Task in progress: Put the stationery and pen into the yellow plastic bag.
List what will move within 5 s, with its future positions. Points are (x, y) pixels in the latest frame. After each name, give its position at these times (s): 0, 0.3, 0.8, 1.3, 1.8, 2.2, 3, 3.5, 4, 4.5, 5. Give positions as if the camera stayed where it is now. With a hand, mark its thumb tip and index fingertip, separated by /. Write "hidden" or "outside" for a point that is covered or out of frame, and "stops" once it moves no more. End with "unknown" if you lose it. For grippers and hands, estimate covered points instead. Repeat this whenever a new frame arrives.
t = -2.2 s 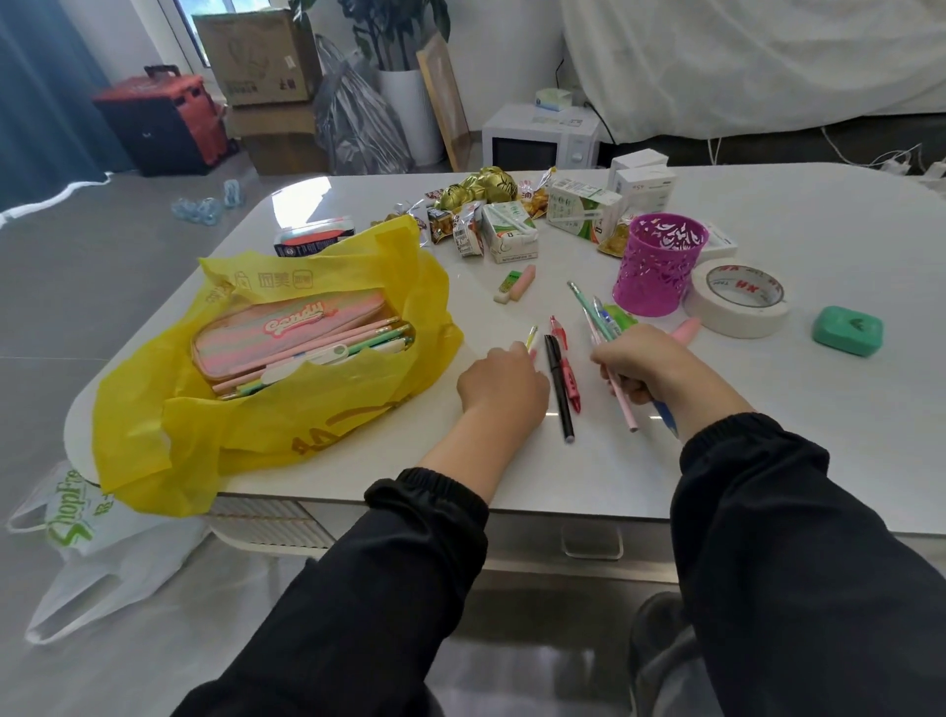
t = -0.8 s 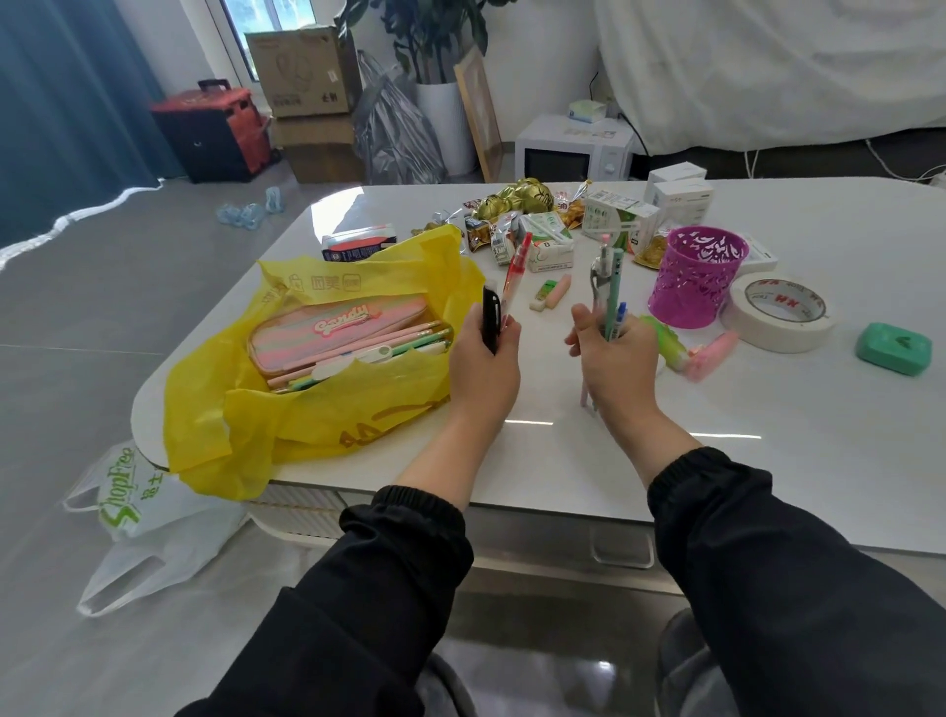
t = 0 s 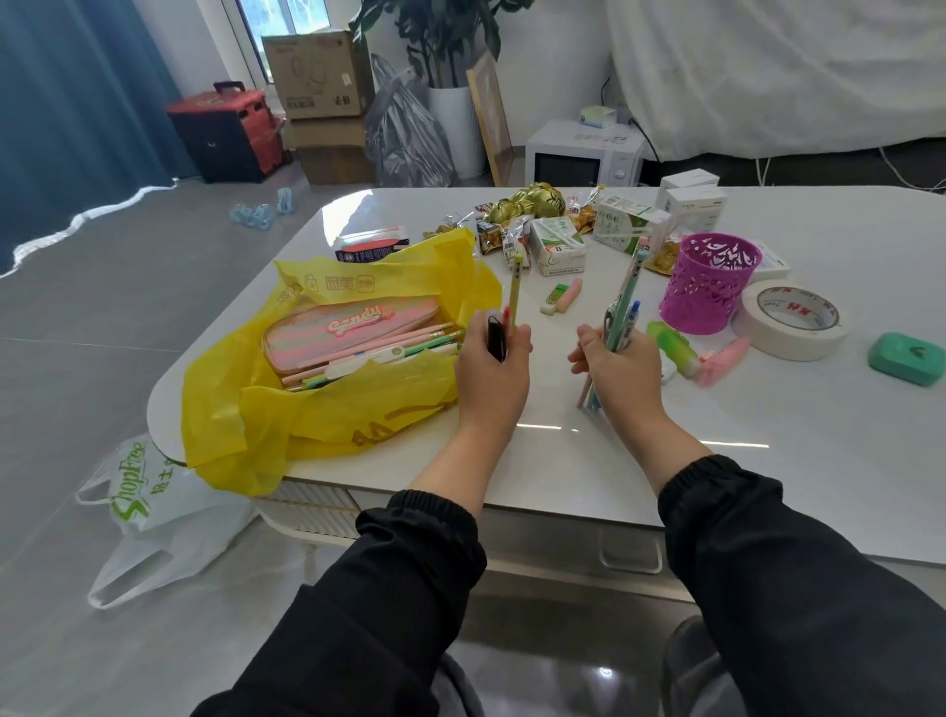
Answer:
bunch of black, red and yellow pens: (501, 331) (504, 336) (411, 283) (360, 329) (378, 353) (349, 367) stops
bunch of green, blue and pink pens: (616, 322) (614, 329) (554, 279) (447, 204) (383, 226) (331, 331) (355, 345) stops
green correction tape: (673, 346) (673, 346) (673, 346) (673, 346) (673, 346) (673, 346) (673, 346) (664, 338) (656, 331) (652, 335) (640, 327)
left hand: (521, 321)/(514, 328) (517, 339)/(519, 339) (429, 294)/(439, 304) (329, 341)/(331, 349) (350, 367)/(345, 347) (275, 352)/(271, 363) (451, 307)/(433, 245) (558, 370)/(562, 306) (567, 400)/(556, 352) (568, 398)/(552, 349) (570, 300)/(555, 274)
right hand: (583, 323)/(576, 344) (585, 327)/(571, 359) (524, 286)/(517, 309) (433, 234)/(428, 255) (365, 246)/(374, 271) (355, 328)/(362, 331) (485, 302)/(515, 248) (602, 358)/(636, 329) (671, 322)/(694, 342) (651, 323)/(672, 340) (636, 342)/(656, 326)

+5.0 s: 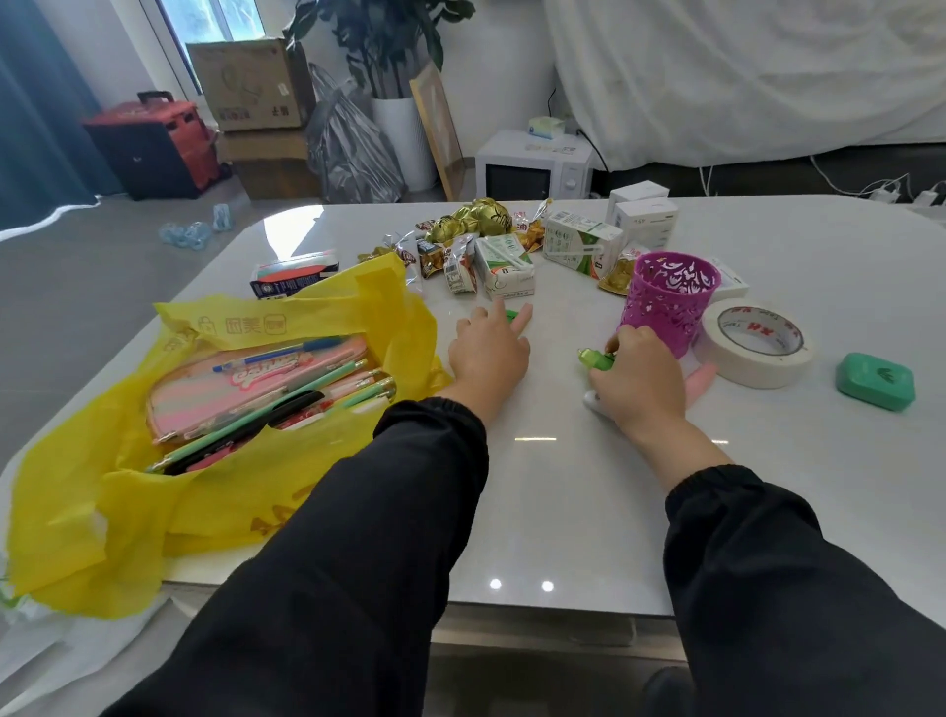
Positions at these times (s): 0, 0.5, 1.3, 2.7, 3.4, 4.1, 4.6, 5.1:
green and pink erasers: (511, 315) (523, 326) (488, 301) (242, 433) (229, 441) stops
green correction tape: (597, 359) (592, 357) (561, 328) (315, 415) (323, 409) stops
small white correction tape: (594, 401) (594, 401) (594, 401) (594, 401) (608, 408) (620, 414) (573, 421) (502, 400)
pink correction tape: (699, 381) (699, 381) (699, 381) (699, 381) (699, 381) (657, 379) (628, 377) (558, 362)
left hand: (519, 330)/(502, 300) (543, 314)/(501, 338) (498, 302)/(468, 330) (267, 422)/(242, 398) (479, 385)/(479, 321) (607, 431)/(618, 377) (580, 416)/(564, 397) (524, 405)/(504, 374)
right hand: (593, 376)/(614, 357) (599, 368)/(604, 350) (557, 335)/(577, 316) (330, 389)/(313, 365) (555, 375)/(572, 336) (658, 396)/(673, 374) (636, 391)/(640, 379) (570, 374)/(570, 353)

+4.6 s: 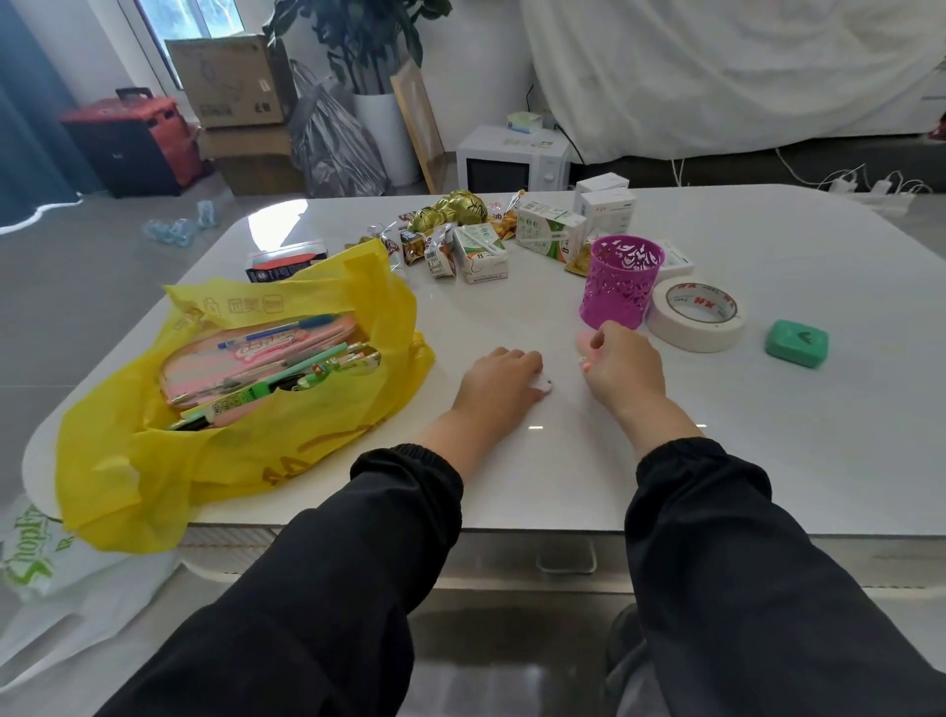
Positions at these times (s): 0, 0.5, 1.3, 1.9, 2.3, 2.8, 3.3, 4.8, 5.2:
small white correction tape: (540, 383) (473, 361) (203, 375) (203, 385) stops
pink correction tape: (587, 344) (520, 332) (300, 316) (278, 332) (292, 337) (310, 344) stops
purple pen holder: (621, 281) (621, 281) (621, 281) (621, 281) (621, 281) (621, 281) (616, 290) (265, 283) (278, 314)
left hand: (545, 379)/(533, 364) (493, 365)/(477, 340) (220, 378)/(200, 358) (252, 359)/(241, 332) (363, 339)/(337, 297) (506, 365)/(499, 309) (494, 371)/(482, 320) (305, 325)/(225, 253) (286, 351)/(232, 279)
right hand: (593, 356)/(597, 346) (533, 340)/(534, 323) (330, 315)/(338, 303) (311, 329)/(328, 312) (412, 330)/(434, 283) (570, 320)/(603, 290) (612, 291)/(627, 279) (263, 277)/(306, 290) (334, 264)/(370, 255)

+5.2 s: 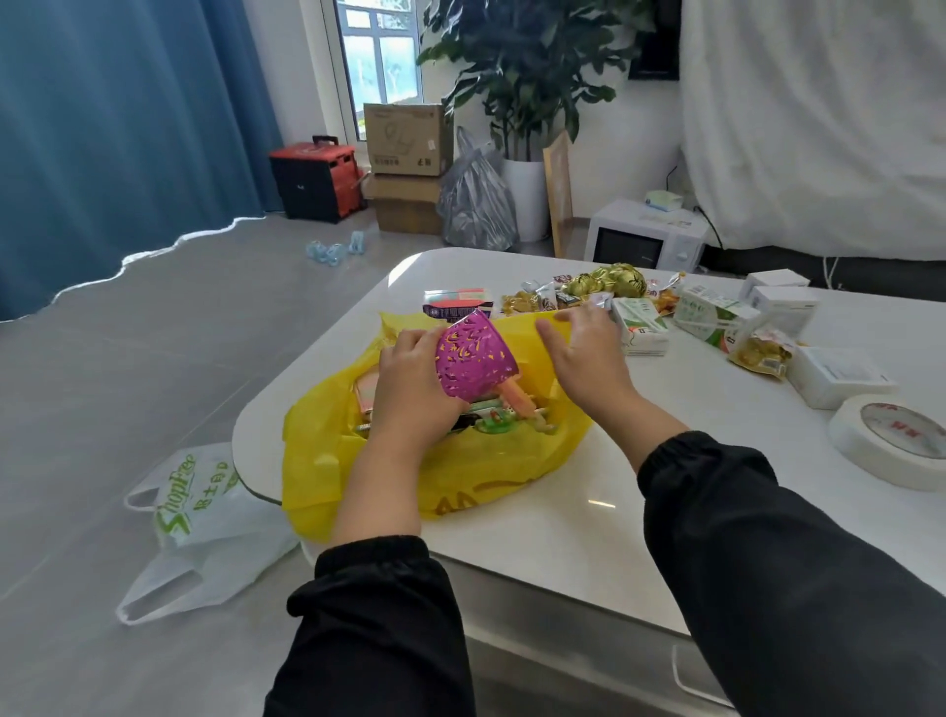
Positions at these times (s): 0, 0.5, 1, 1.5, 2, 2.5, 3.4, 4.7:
purple pen holder: (475, 356) (490, 343) (510, 351) (522, 367) (508, 372) (523, 374) stops
roll of white masking tape: (893, 441) (893, 441) (893, 441) (893, 441) (893, 441) (893, 441) (893, 441) (811, 467)
yellow plastic bag: (440, 436) (446, 417) (442, 402) (448, 404) (450, 403) (450, 406) (425, 407) (425, 407)
left hand: (476, 391)/(445, 319) (506, 377)/(455, 324) (535, 339)/(478, 343) (525, 354)/(497, 331) (493, 372)/(482, 342) (503, 394)/(519, 367) (662, 377)/(678, 316) (744, 468)/(724, 419)
right hand: (533, 321)/(557, 316) (592, 317)/(580, 318) (590, 316)/(579, 313) (574, 316)/(563, 328) (572, 307)/(556, 324) (555, 329)/(552, 337) (688, 382)/(711, 360) (780, 490)/(824, 459)

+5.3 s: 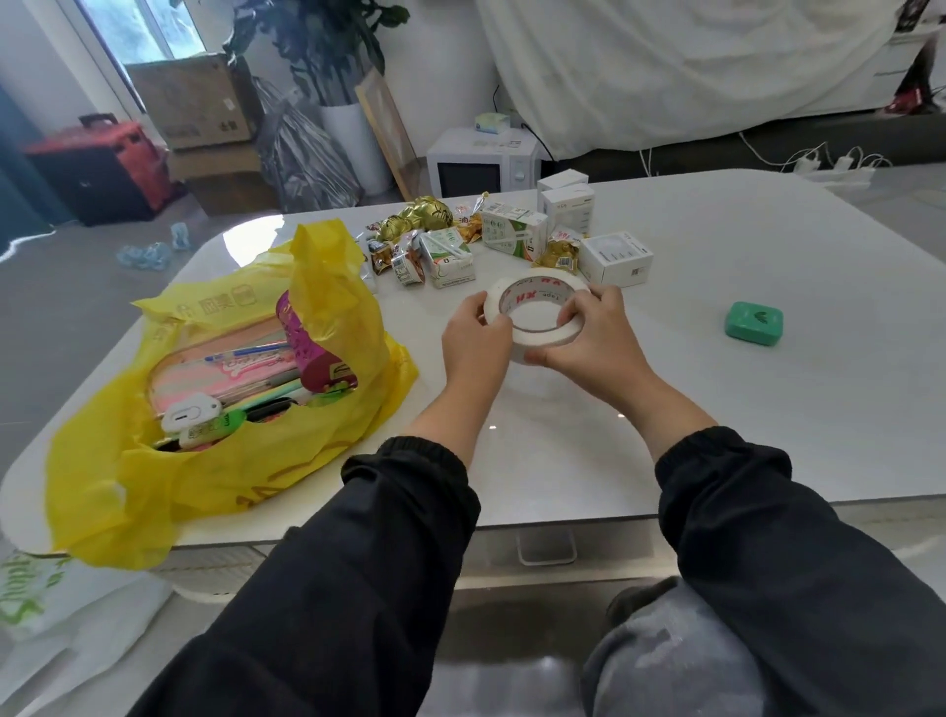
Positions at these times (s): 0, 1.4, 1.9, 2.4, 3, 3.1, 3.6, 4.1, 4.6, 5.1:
roll of white masking tape: (535, 310) (157, 388) (195, 420) (195, 420) (195, 420) (195, 420) (195, 420) hidden hidden hidden
yellow plastic bag: (236, 399) (273, 394) (265, 400) (235, 373) (258, 375) (270, 375) (269, 394) (182, 408) (148, 409) (179, 392)
left hand: (499, 318)/(499, 292) (126, 404)/(140, 373) (102, 438)/(110, 436) outside/(3, 275) (108, 315)/(49, 329) (159, 335)/(148, 343) (137, 352)/(158, 359) (27, 429)/(76, 428) outside/(32, 442) (2, 388)/outside
right hand: (524, 355)/(557, 321) (213, 391)/(240, 352) (319, 313)/(346, 257) (256, 187)/(221, 181) (240, 276)/(323, 188) (263, 317)/(327, 261) (286, 317)/(312, 345) (182, 334)/(227, 318) (153, 329)/(178, 350) (186, 293)/(216, 214)

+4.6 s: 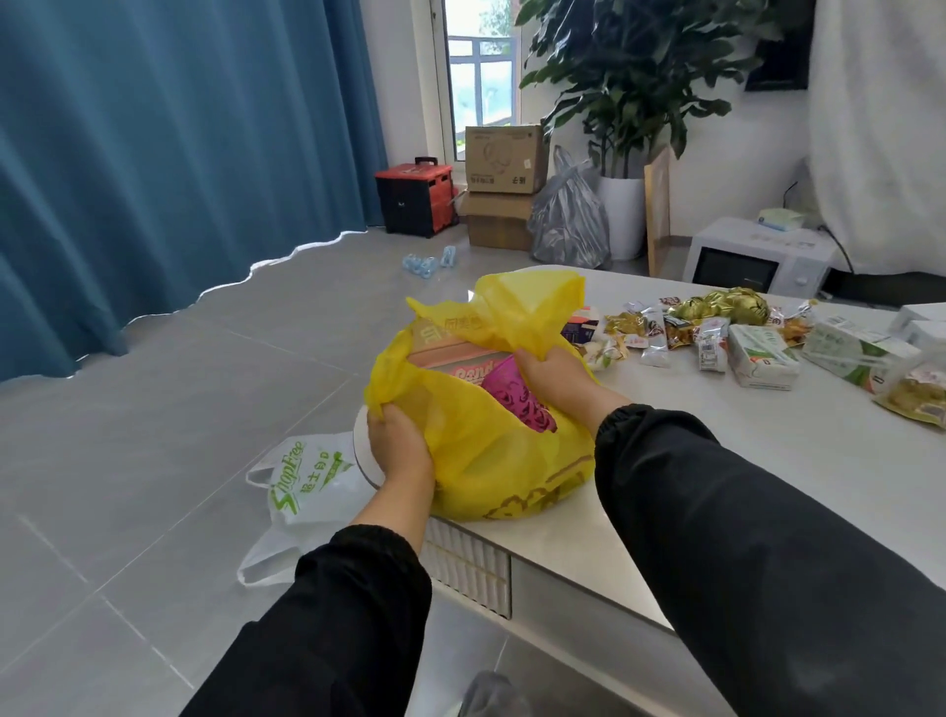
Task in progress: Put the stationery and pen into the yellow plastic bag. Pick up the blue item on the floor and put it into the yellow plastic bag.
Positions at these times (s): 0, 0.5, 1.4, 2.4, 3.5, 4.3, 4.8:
yellow plastic bag: (485, 407) (515, 403) (515, 403) (515, 403) hidden hidden hidden
left hand: (377, 398)/(401, 398) (451, 365)/(413, 303) (567, 269)/(547, 240) (461, 15)/outside (116, 16)/outside (249, 61)/(254, 47) (352, 108)/(353, 99)
right hand: (517, 346)/(521, 367) (574, 330)/(623, 272) (605, 292)/(618, 271) outside (160, 37)/(189, 23) (266, 66)/(280, 59) (371, 117)/(383, 114)

